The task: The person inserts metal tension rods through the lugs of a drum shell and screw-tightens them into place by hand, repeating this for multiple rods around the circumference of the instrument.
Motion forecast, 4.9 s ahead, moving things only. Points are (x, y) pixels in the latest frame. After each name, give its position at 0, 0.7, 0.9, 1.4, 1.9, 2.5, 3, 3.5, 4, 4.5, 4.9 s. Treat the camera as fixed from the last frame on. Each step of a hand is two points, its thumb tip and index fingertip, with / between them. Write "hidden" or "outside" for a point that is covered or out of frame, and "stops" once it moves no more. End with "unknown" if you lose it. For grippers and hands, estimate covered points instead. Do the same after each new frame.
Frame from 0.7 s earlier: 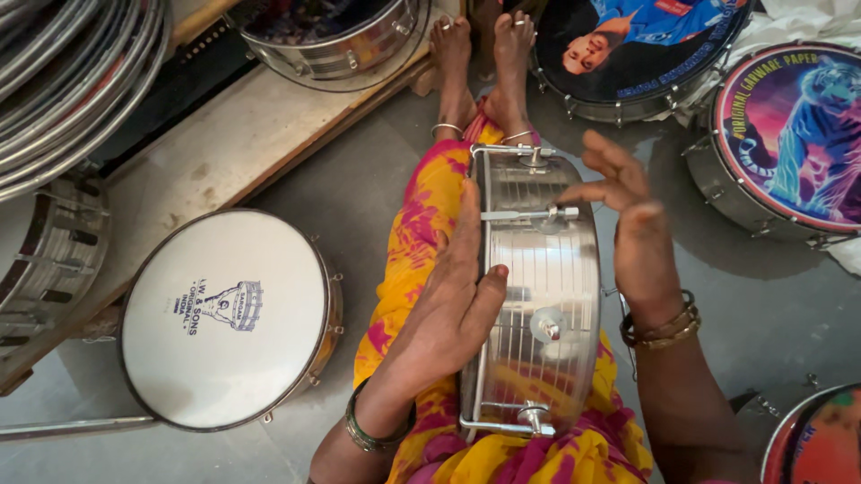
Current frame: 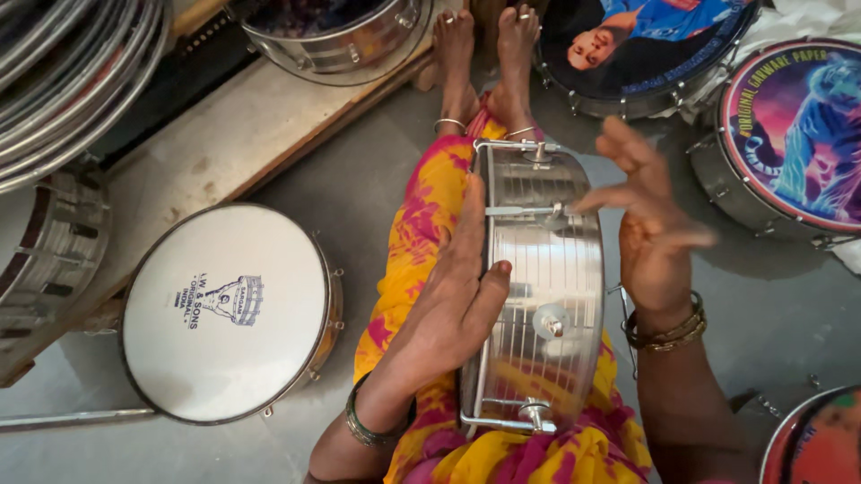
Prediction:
shiny steel drum shell: (535, 286) (536, 289) (536, 289) (535, 289) (534, 289) (535, 292) (540, 285) (536, 273) (513, 255) (511, 257) (526, 257)
hooked metal tension rod: (526, 211) (527, 216) (527, 215) (526, 215) (525, 213) (525, 218) (526, 209) (513, 168) stops
hooked metal tension rod: hidden hidden hidden hidden hidden hidden hidden (636, 283) (636, 283) (647, 290) (675, 287)
left hand: (500, 273)/(472, 186) (499, 274)/(471, 190) (499, 275)/(474, 190) (499, 275)/(472, 192) (499, 274)/(472, 191) (500, 277)/(473, 194) (520, 354)/(468, 257) (502, 340)/(471, 262) (468, 301)/(444, 240) (468, 300)/(440, 243) (481, 268)/(457, 214)
right hand: (701, 231)/(573, 197) (572, 218)/(570, 203) (571, 211)/(568, 196) (571, 220)/(571, 204) (566, 213)/(567, 198) (563, 214)/(567, 204) (573, 207)/(568, 194) (637, 203)/(628, 176) (663, 309)/(663, 304) (616, 290)/(634, 306) (675, 286)/(667, 294)

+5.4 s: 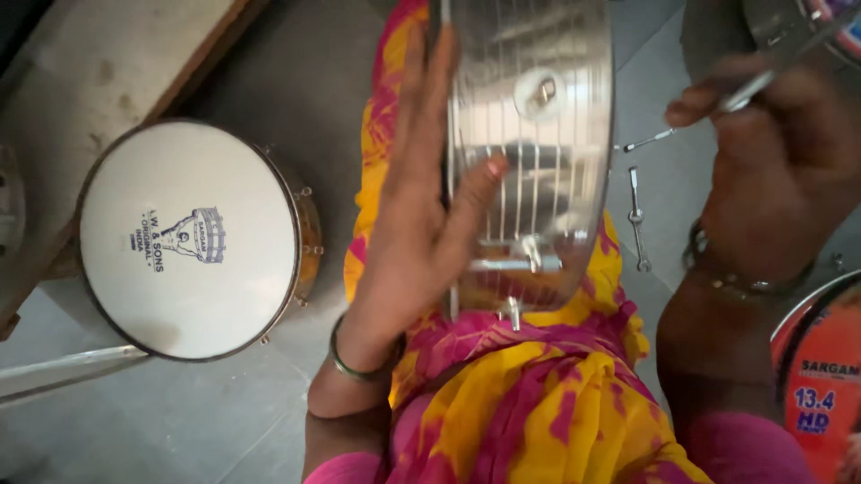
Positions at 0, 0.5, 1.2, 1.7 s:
hooked metal tension rod: (784, 62) (490, 191) (547, 209) (544, 242)
left hand: (508, 161)/(439, 53) (536, 192)/(548, 160) (521, 202)/(532, 177) (524, 215)/(524, 182)
right hand: (731, 111)/(725, 90) (557, 154)/(558, 116) (547, 173)/(573, 143) (577, 211)/(590, 148)

